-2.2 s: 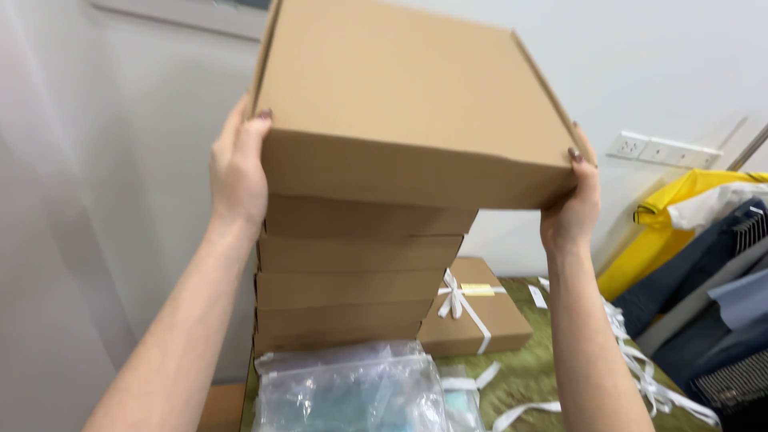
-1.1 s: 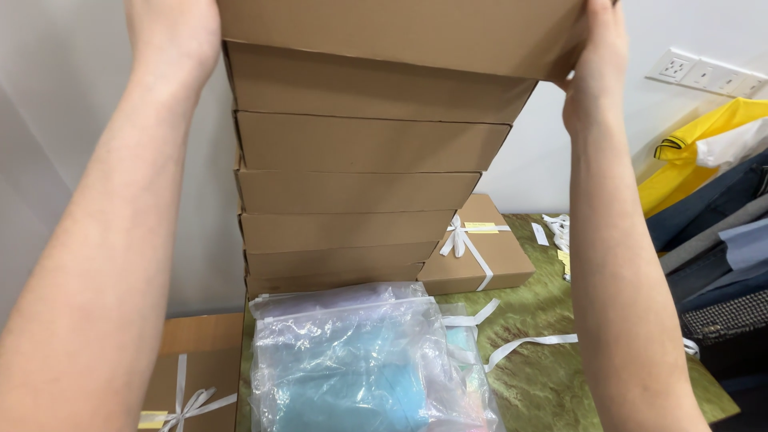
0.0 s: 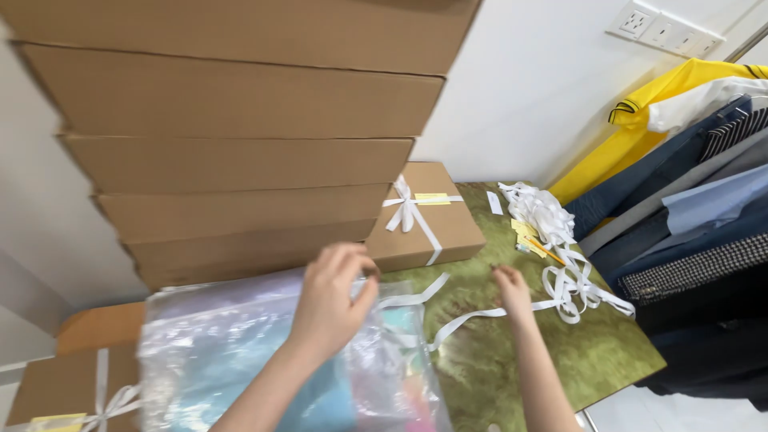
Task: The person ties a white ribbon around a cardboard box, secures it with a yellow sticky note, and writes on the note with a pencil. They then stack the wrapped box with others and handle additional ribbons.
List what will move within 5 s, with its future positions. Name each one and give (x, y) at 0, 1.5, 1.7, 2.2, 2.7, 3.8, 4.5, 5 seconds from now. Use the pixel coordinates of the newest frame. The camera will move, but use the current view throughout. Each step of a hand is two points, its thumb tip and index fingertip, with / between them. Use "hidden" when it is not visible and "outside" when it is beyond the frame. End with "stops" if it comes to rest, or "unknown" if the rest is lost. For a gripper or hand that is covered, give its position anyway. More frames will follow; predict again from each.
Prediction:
long loose white ribbon: (486, 313) (502, 302) (502, 294) (582, 283) (590, 290) (576, 289) (588, 266) (587, 164)
left hand: (370, 283)/(373, 275) (426, 309)/(430, 310) (455, 302)/(460, 293) (591, 279)/(592, 277) (576, 308)/(548, 287) (568, 298)/(567, 300) (541, 285)/(535, 280) (523, 303)/(510, 284)
right hand: (492, 271)/(501, 268) (508, 308)/(510, 310) (511, 302)/(509, 296) (555, 298)/(547, 280) (611, 277)/(610, 287) (589, 304)/(576, 282) (584, 258)/(581, 257) (590, 166)/(589, 165)

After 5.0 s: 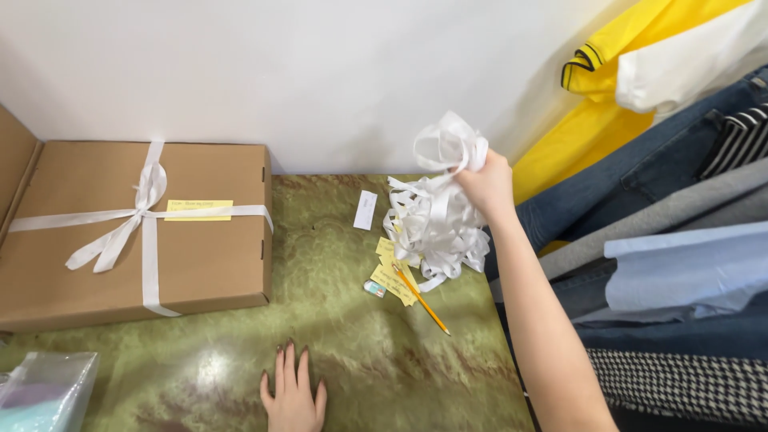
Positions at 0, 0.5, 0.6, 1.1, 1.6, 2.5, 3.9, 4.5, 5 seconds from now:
long loose white ribbon: (450, 162) (413, 207) (409, 204) (415, 209) stops
left hand: (323, 380)/(304, 349) (325, 375)/(307, 343) (324, 376)/(307, 343) (319, 380)/(308, 352) outside/(18, 431) unknown
right hand: (452, 167)/(457, 164) (403, 217)/(416, 195) (401, 216)/(416, 193) (371, 288)/(375, 261) (208, 347)/(208, 305) unknown

